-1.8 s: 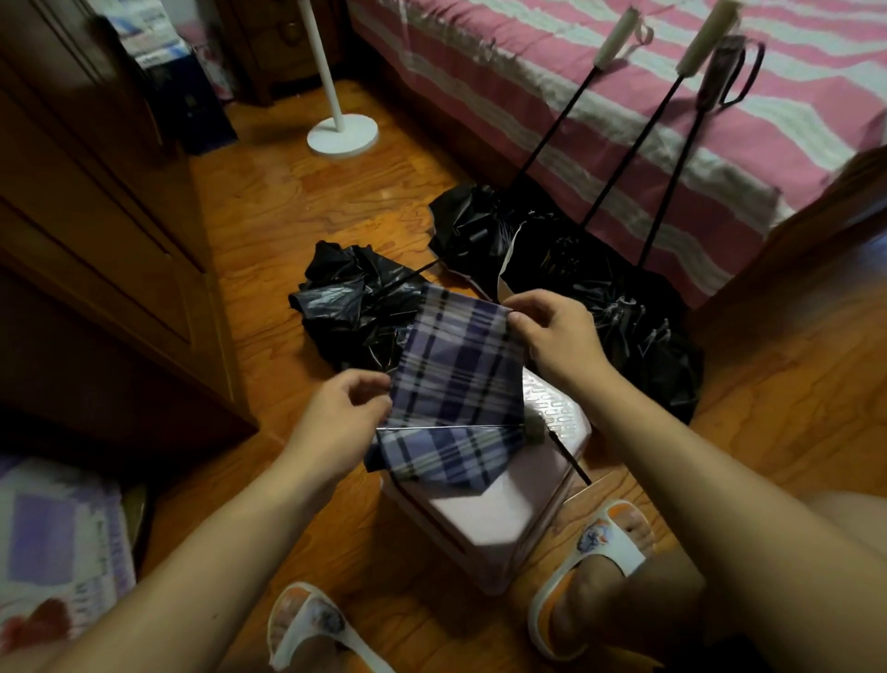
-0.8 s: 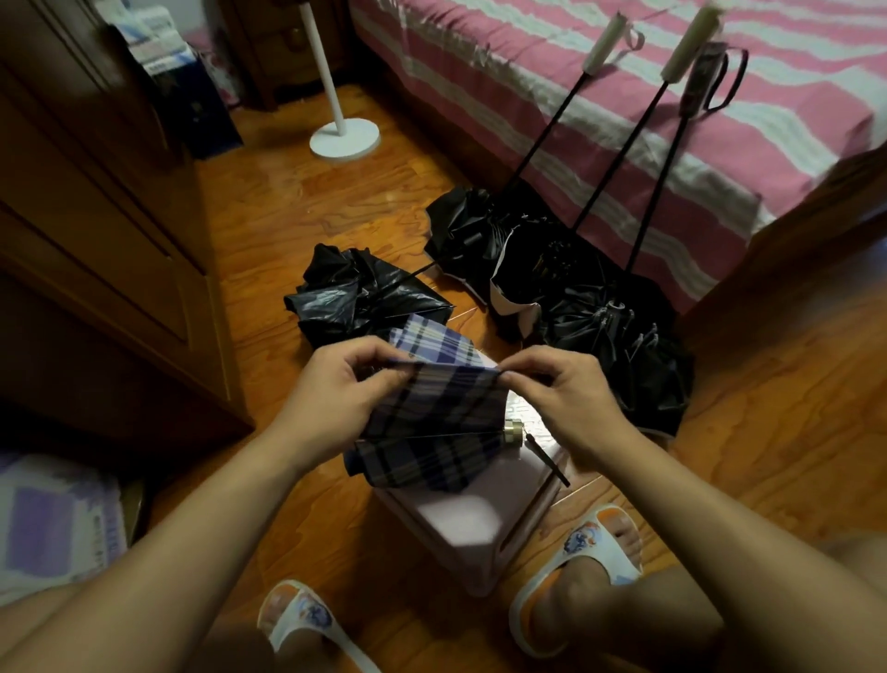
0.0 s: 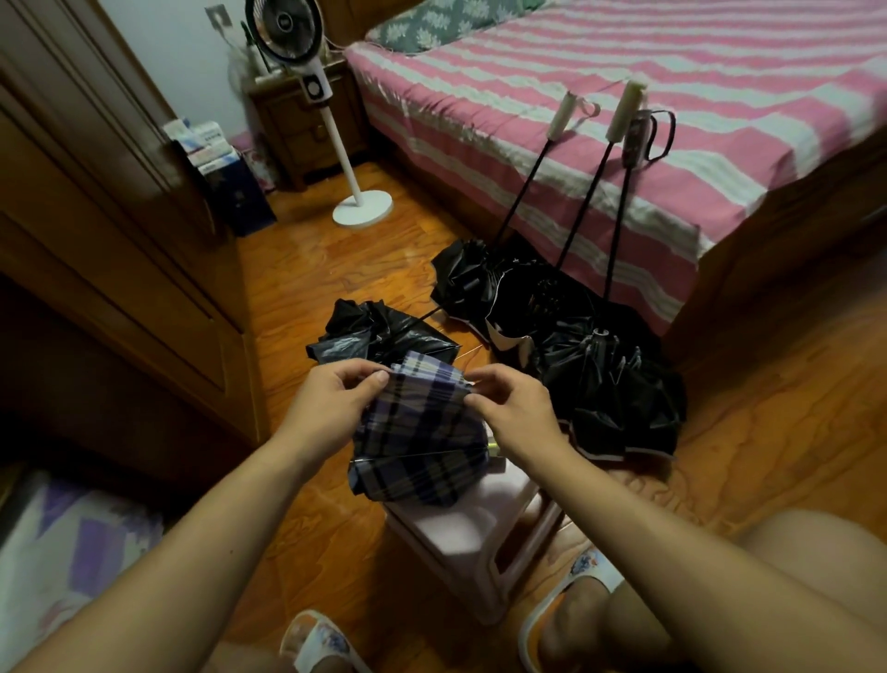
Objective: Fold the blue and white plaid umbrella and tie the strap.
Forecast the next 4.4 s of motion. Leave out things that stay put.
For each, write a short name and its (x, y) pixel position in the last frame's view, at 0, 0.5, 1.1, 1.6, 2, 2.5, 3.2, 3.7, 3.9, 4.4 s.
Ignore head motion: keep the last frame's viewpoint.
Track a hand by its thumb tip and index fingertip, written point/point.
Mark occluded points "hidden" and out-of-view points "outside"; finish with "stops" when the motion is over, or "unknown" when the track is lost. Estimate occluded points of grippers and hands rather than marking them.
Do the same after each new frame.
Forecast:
blue and white plaid umbrella: (420, 434) (413, 433) (409, 436) (411, 435) (407, 433) (421, 427) (423, 427) (425, 460) (430, 477) (423, 472)
left hand: (384, 366)/(397, 371) (366, 380)/(381, 381) (384, 367)/(399, 367) (369, 373)/(386, 373) (369, 362)/(384, 361) (386, 484)/(376, 485) (388, 447)/(376, 481) (366, 489)/(363, 505) (363, 467)/(364, 468) (386, 379)/(389, 390)
right hand: (465, 396)/(462, 372) (467, 407)/(484, 388) (504, 419)/(496, 386) (457, 405)/(461, 382) (444, 393)/(445, 367) (462, 366)/(465, 360) (499, 463)/(508, 419) (499, 480)/(501, 461) (503, 474)/(500, 451) (464, 420)/(470, 407)

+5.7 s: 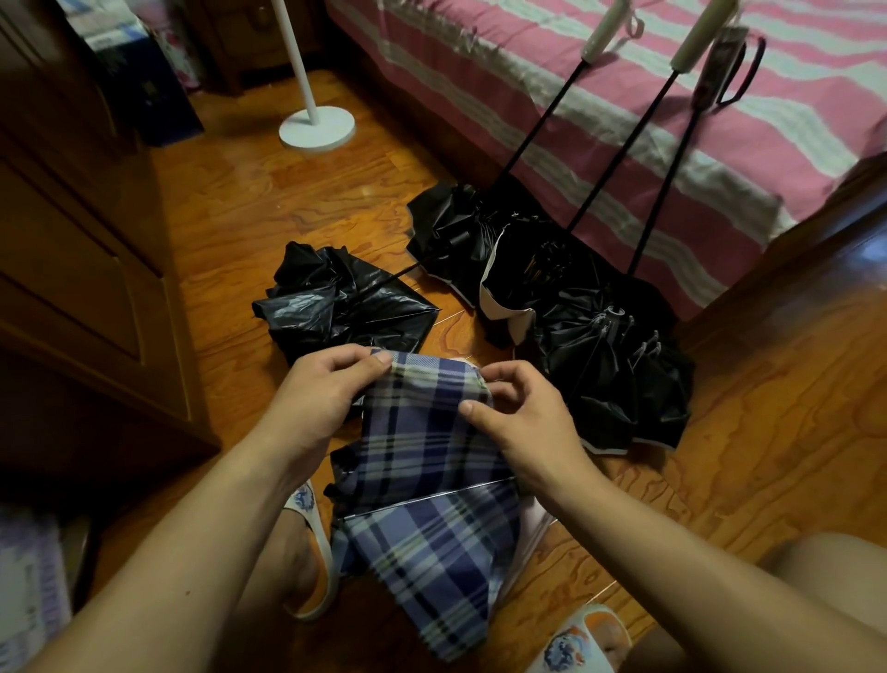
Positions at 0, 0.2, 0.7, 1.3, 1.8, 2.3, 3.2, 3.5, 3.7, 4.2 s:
blue and white plaid umbrella: (423, 488) (421, 489) (421, 487) (426, 490) (429, 486) (427, 483) (429, 495) (448, 501) (443, 494) (433, 474)
left hand: (391, 349)/(396, 374) (387, 350)/(390, 374) (385, 349)/(391, 371) (388, 353)/(399, 377) (387, 355)/(399, 377) (379, 349)/(393, 368) (452, 626)/(457, 631) (414, 534)/(438, 567) (380, 469)/(412, 485) (391, 464)/(393, 437)
right hand: (464, 402)/(479, 373) (459, 407)/(465, 390) (459, 405)/(457, 400) (472, 394)/(481, 375) (481, 380)/(488, 354) (471, 371)/(465, 363) (560, 547)/(551, 550) (560, 553)/(552, 557) (522, 499)/(509, 503) (488, 480)/(480, 459)

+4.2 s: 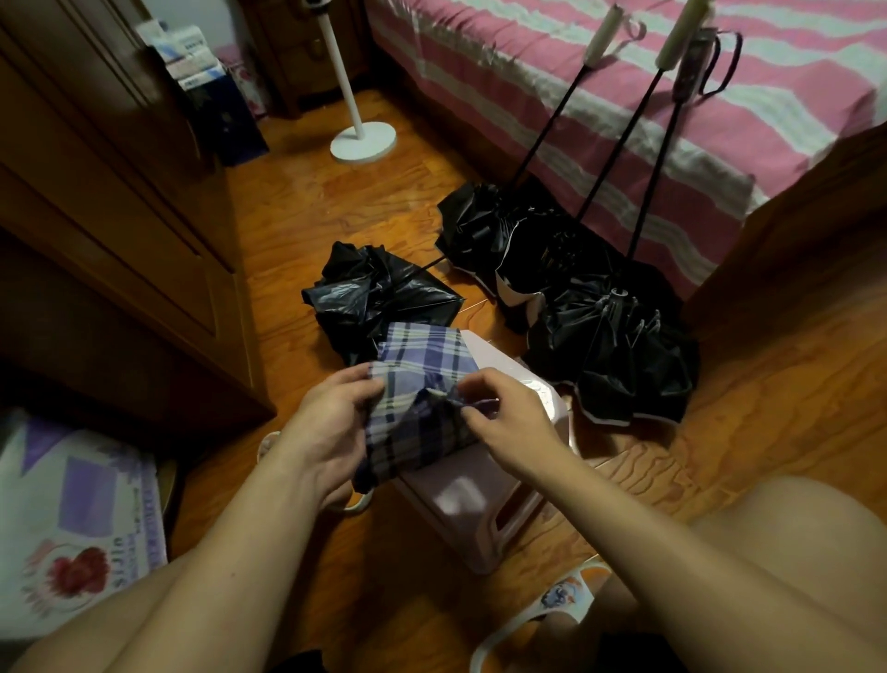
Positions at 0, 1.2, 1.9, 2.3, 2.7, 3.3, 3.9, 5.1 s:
blue and white plaid umbrella: (419, 400) (405, 405) (421, 405) (416, 398) (427, 387) (415, 387) (441, 437) (439, 436)
left hand: (385, 386)/(389, 371) (352, 399)/(346, 346) (376, 409)/(381, 369) (372, 358)/(379, 356) (372, 398)/(375, 388) (356, 423)/(351, 395) (439, 489)/(460, 510) (379, 448)/(365, 422)
right hand: (465, 410)/(456, 390) (448, 416)/(454, 353) (473, 385)/(468, 366) (452, 396)/(451, 357) (460, 330)/(460, 336) (477, 422)/(498, 418) (452, 497)/(436, 539) (458, 411)/(484, 407)

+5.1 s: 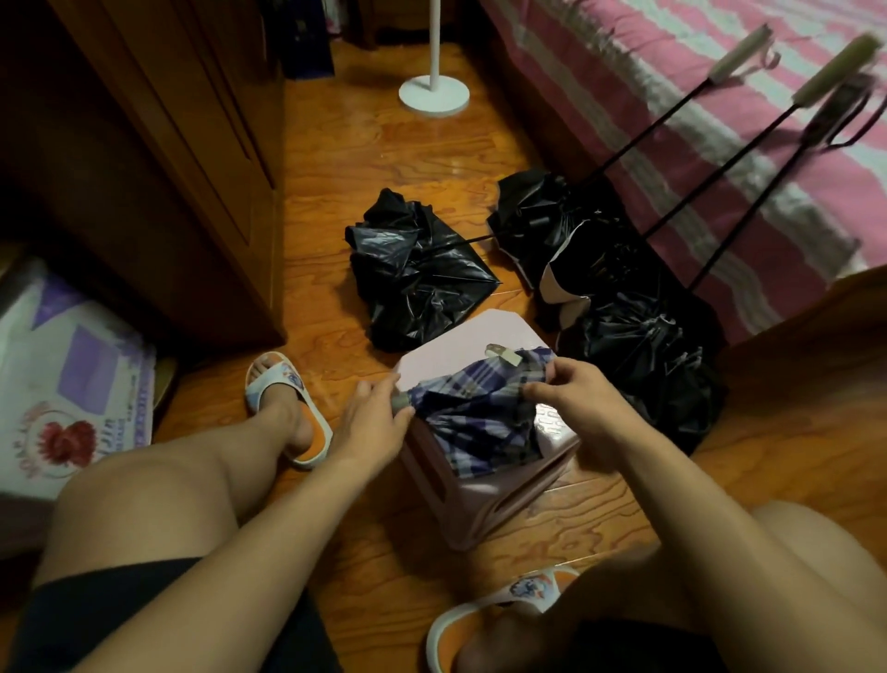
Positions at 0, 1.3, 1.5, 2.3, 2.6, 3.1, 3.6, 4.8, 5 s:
blue and white plaid umbrella: (478, 409) (490, 410) (490, 412) (489, 404) (481, 405) (483, 411) (474, 392) (488, 408) (485, 410)
left hand: (409, 404)/(399, 375) (447, 390)/(440, 372) (454, 410)/(446, 369) (439, 360)/(441, 332) (408, 362)/(410, 346) (438, 425)/(437, 407) (454, 419)/(448, 406) (463, 432)/(454, 419) (449, 428)/(437, 433)
right hand: (513, 390)/(538, 394) (539, 342)/(535, 332) (533, 338)/(528, 326) (527, 329)/(522, 319) (526, 347)/(526, 358) (529, 379)/(521, 359) (496, 395)/(502, 335) (533, 399)/(529, 421) (525, 388)/(528, 403)

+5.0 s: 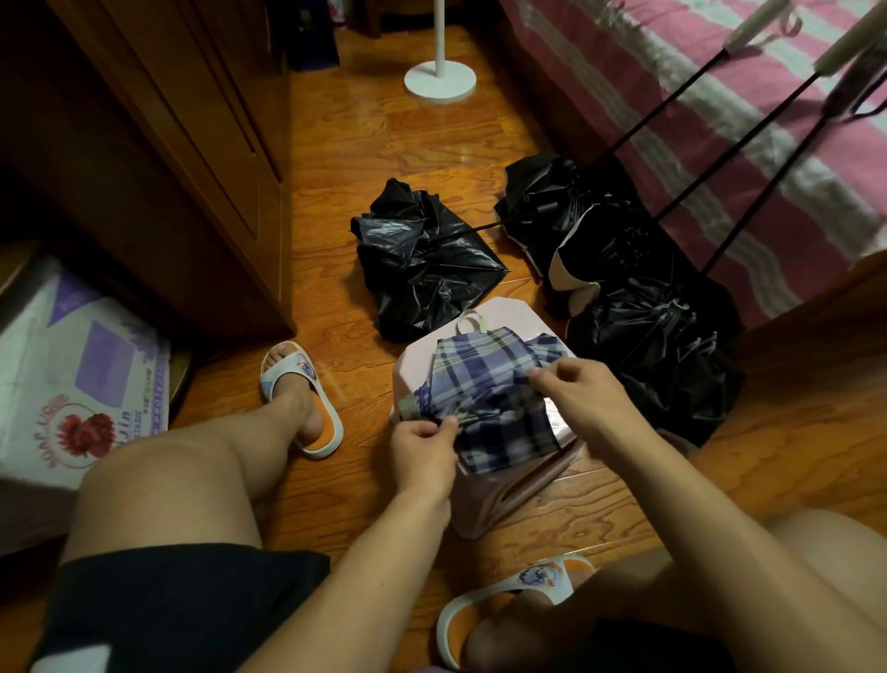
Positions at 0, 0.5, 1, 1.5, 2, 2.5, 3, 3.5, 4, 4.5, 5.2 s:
left hand: (453, 417)/(441, 422) (460, 417)/(474, 430) (471, 411)/(482, 408) (490, 410)/(501, 418) (481, 409)/(490, 428) (482, 414)/(488, 423) (487, 430)/(491, 432) (475, 414)/(478, 419) (449, 341)/(450, 347) (502, 437)/(485, 388) (424, 399)/(421, 422)
right hand: (527, 376)/(531, 391) (532, 364)/(528, 343) (534, 358)/(529, 349) (529, 367)/(523, 361) (524, 389)/(528, 346) (531, 393)/(536, 371) (525, 387)/(542, 384) (545, 383)/(545, 379) (553, 335)/(563, 348) (534, 363)/(529, 354) (517, 368)/(518, 360)

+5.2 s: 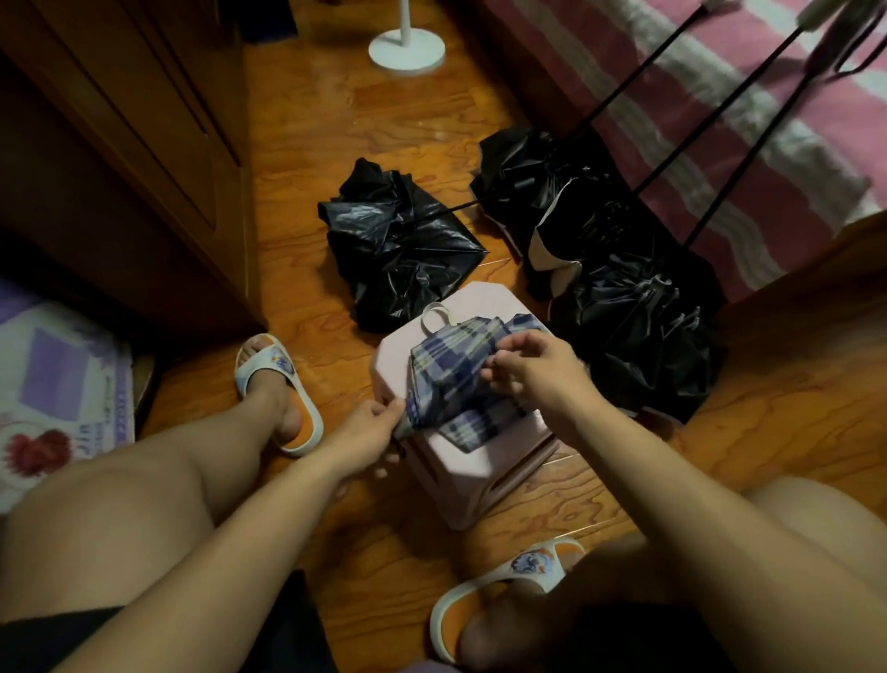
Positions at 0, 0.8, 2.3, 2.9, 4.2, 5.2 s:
blue and white plaid umbrella: (466, 382) (469, 402) (485, 416) (490, 413) (468, 417) (473, 425)
left hand: (402, 395)/(400, 419) (409, 441)/(404, 427) (414, 437)/(416, 405) (461, 403)/(459, 404) (410, 443)/(399, 414) (398, 405)/(403, 417)
right hand: (498, 358)/(498, 349) (488, 402)/(494, 389) (512, 323)/(521, 295) (504, 326)/(514, 325) (489, 391)/(503, 394) (489, 393)/(488, 398)

